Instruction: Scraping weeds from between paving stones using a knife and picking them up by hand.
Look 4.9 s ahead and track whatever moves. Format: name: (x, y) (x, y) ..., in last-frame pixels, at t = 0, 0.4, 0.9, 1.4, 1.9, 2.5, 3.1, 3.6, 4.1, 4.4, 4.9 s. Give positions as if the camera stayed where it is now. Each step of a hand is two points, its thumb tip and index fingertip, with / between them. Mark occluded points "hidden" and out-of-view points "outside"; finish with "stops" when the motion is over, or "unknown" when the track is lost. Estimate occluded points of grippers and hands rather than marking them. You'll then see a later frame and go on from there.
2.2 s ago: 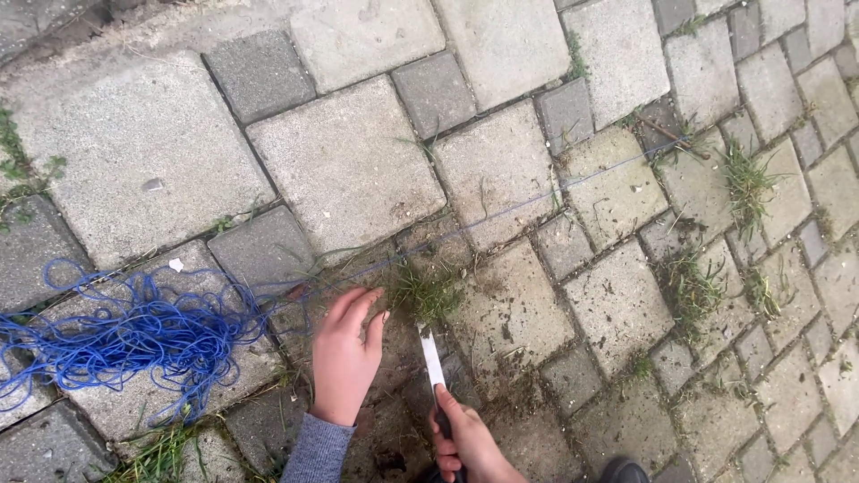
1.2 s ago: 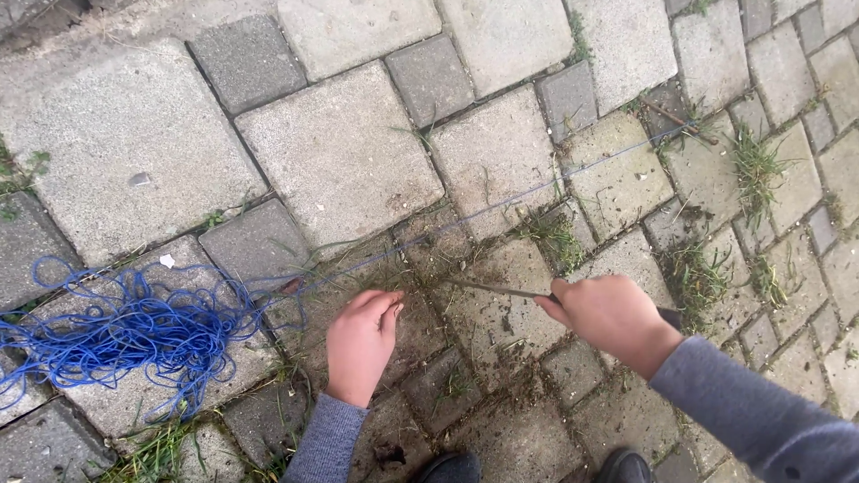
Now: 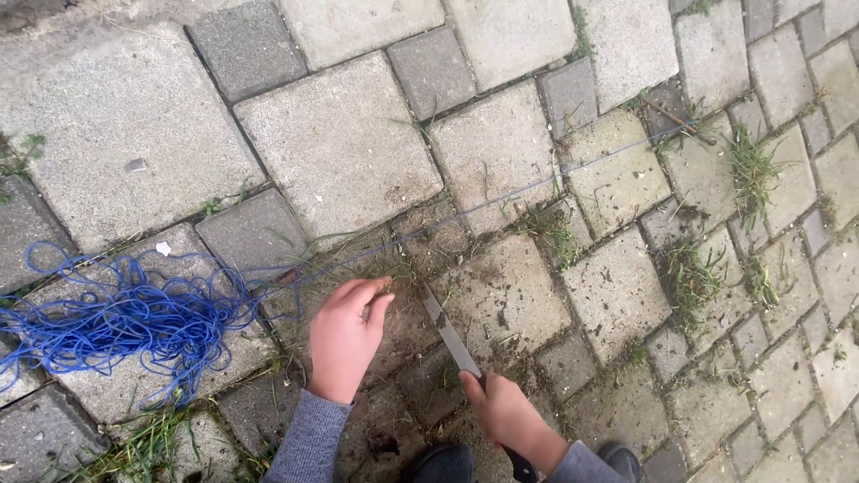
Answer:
knife with black handle: (475, 378) (452, 344) (520, 325) (557, 288) (449, 301) (494, 344) (499, 356) (505, 358) (509, 363) (495, 366) (495, 375)
left hand: (389, 295)/(387, 280) (351, 312)/(342, 295) (349, 321)/(339, 307) (364, 310)/(355, 297) (393, 323)/(414, 278) (392, 228)/(425, 208) (413, 221)/(417, 221) (434, 212)/(441, 203) (465, 164)/(460, 167) (417, 223)/(440, 194) (413, 224)/(422, 218)
right hand: (460, 374)/(475, 398) (445, 352)/(445, 347) (515, 331)/(516, 330) (551, 297)/(554, 299) (441, 304)/(438, 304) (491, 346)/(486, 370) (496, 357)/(491, 381) (502, 360)/(495, 383) (506, 365)/(499, 389) (490, 370)/(487, 393) (491, 379)/(487, 402)

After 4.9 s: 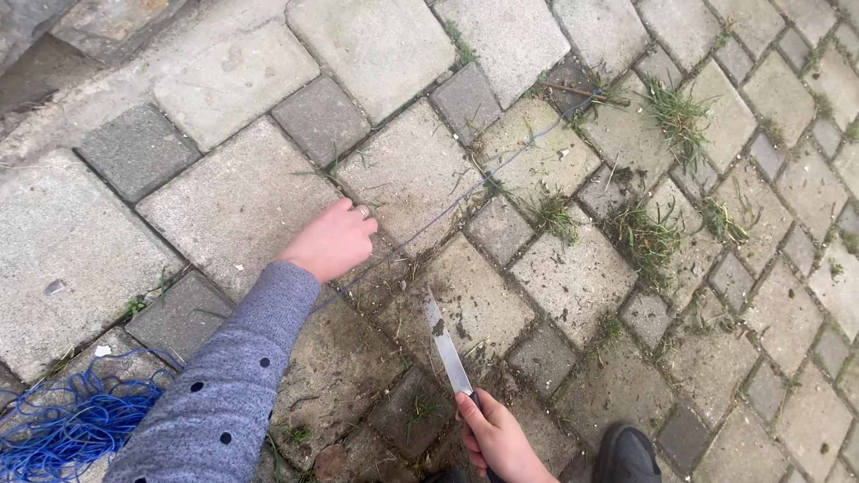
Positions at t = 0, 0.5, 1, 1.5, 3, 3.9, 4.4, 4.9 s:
knife with black handle: (464, 390) (508, 381) (577, 328) (601, 240) (699, 410) (564, 408) (631, 398) (696, 423)
uprooted grass tuft: (553, 215) (553, 215) (553, 215) (599, 210) (581, 205) stops
left hand: (342, 265)/(350, 257) (402, 254)/(401, 237) (418, 255)/(437, 255) (405, 287)/(404, 277) (608, 318)/(604, 314) (619, 277)/(612, 267) (602, 277)/(598, 278) (598, 332)/(603, 322)
right hand: (460, 396)/(463, 419) (499, 389)/(509, 402) (564, 341)/(575, 345) (586, 248)/(590, 260) (696, 412)/(707, 435) (555, 406)/(549, 423) (622, 379)/(621, 401) (695, 424)/(690, 448)

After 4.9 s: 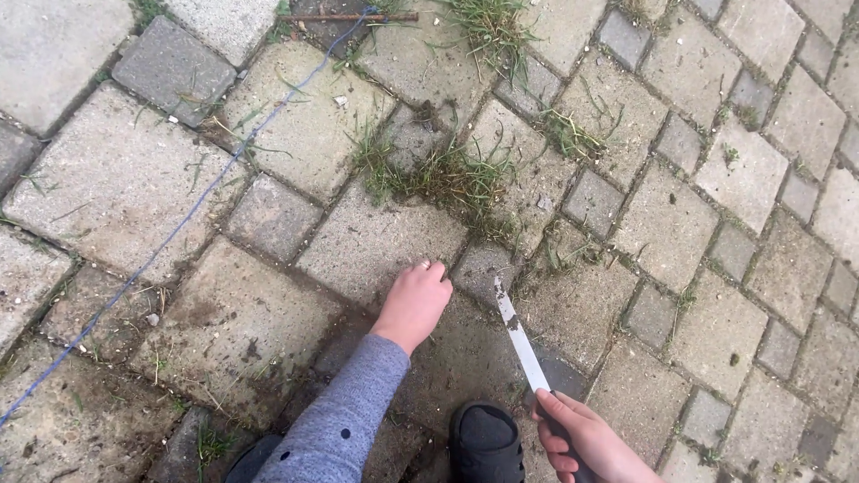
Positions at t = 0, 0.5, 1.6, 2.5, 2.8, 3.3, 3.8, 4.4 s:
knife with black handle: (541, 389) (529, 404) (514, 420) (516, 378) (434, 392) (426, 368) (542, 379) (529, 383)
small clump of moss and soil: hidden (445, 278) hidden (385, 252) (386, 237) stops
left hand: (435, 306)/(441, 293) (436, 301)/(442, 299) (441, 302)/(447, 301) (382, 260)/(383, 246) (375, 242)/(376, 230) (338, 238)/(337, 219) (434, 298)/(450, 280) (409, 246)/(412, 239)
right hand: (538, 391)/(535, 418) (528, 411)/(524, 432) (518, 433)/(514, 455) (507, 384)/(527, 405) (420, 402)/(421, 422) (417, 350)/(415, 376) (541, 378)/(532, 406) (523, 386)/(523, 411)

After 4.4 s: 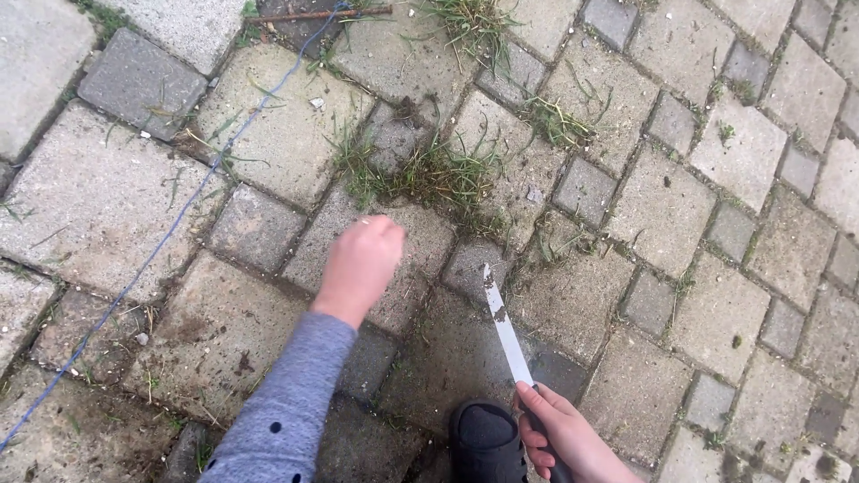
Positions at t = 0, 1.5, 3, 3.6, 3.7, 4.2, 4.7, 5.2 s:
knife with black handle: (525, 381) (505, 393) (497, 250) (476, 239) (480, 269) (476, 246) (464, 260) (519, 395)
left hand: (396, 248)/(399, 240) (395, 291)/(404, 273) (329, 274)/(335, 271) (314, 263)/(321, 256) (311, 261)/(317, 254) (323, 261)/(327, 251) (331, 287)/(336, 279) (375, 317)/(380, 304)
right hand: (519, 384)/(519, 409) (493, 402)/(507, 404) (482, 278)/(505, 260) (466, 278)/(499, 246) (471, 295)/(502, 264) (452, 286)/(496, 255) (444, 283)/(497, 259) (500, 388)/(536, 421)

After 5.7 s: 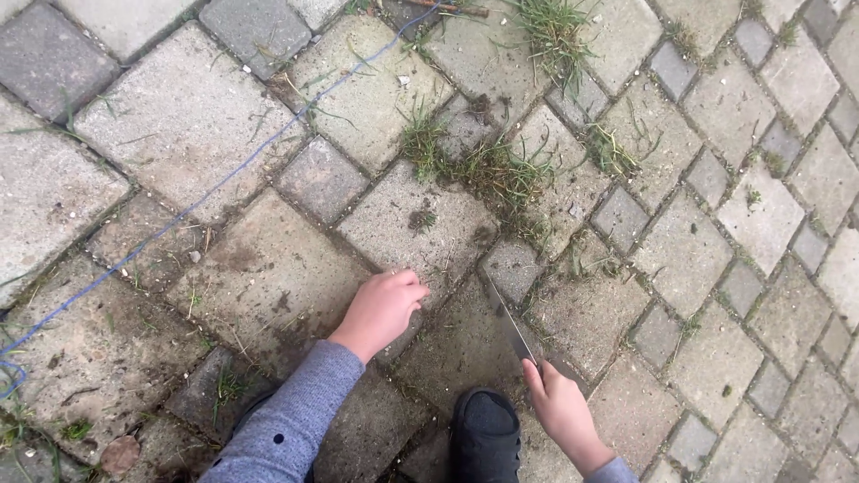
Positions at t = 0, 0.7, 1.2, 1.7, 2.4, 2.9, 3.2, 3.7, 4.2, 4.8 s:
knife with black handle: (533, 362) (541, 382) (528, 368) (554, 364) (526, 404) (531, 408) (529, 407) (528, 398) (597, 397) (639, 371)
left hand: (419, 303)/(428, 300) (432, 318)/(439, 316) (391, 270)/(389, 274) (397, 342)/(405, 330) (387, 383)/(387, 385) (384, 389)/(399, 369) (389, 363)/(399, 366) (405, 331)/(421, 335) (438, 301)/(445, 296) (482, 300)/(485, 300)
right hand: (524, 365)/(531, 386) (532, 383)/(534, 406) (520, 372)/(540, 383) (548, 371)/(571, 388) (518, 409)/(548, 429) (520, 414)/(548, 433) (518, 413)/(547, 432) (518, 405)/(545, 423) (593, 405)/(604, 430) (629, 374)/(648, 391)

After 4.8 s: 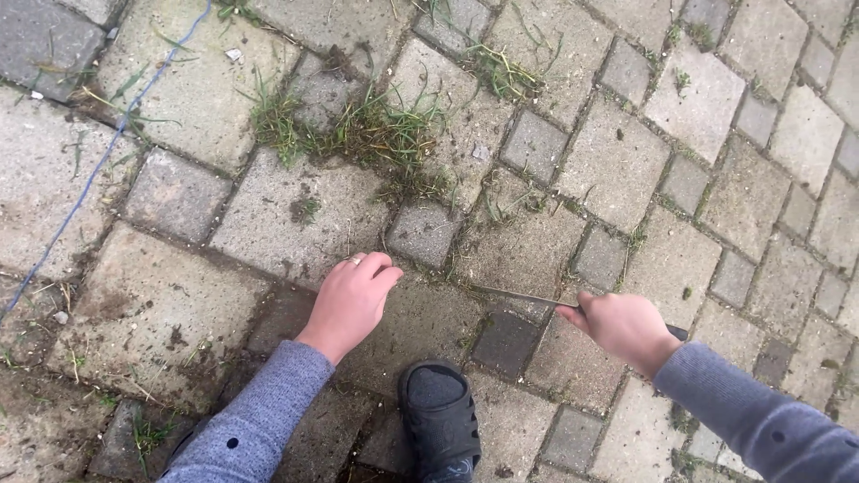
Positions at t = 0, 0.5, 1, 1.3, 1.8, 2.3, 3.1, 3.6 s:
knife with black handle: (574, 307) (565, 306) (546, 311) (540, 314) (554, 279) (566, 350) (534, 377) (528, 384)
left hand: (390, 280)/(395, 279) (410, 259)/(415, 255) (414, 256)/(417, 253) (409, 254)/(410, 247) (365, 263)/(366, 256) (412, 280)/(418, 265) (457, 300)/(470, 292) (462, 241)/(464, 235)
right hand: (563, 315)/(589, 325) (554, 314)/(583, 320) (527, 318)/(553, 329) (529, 317)/(550, 346) (530, 269)/(555, 311) (562, 352)/(553, 369) (527, 383)/(527, 391) (523, 387)/(525, 401)

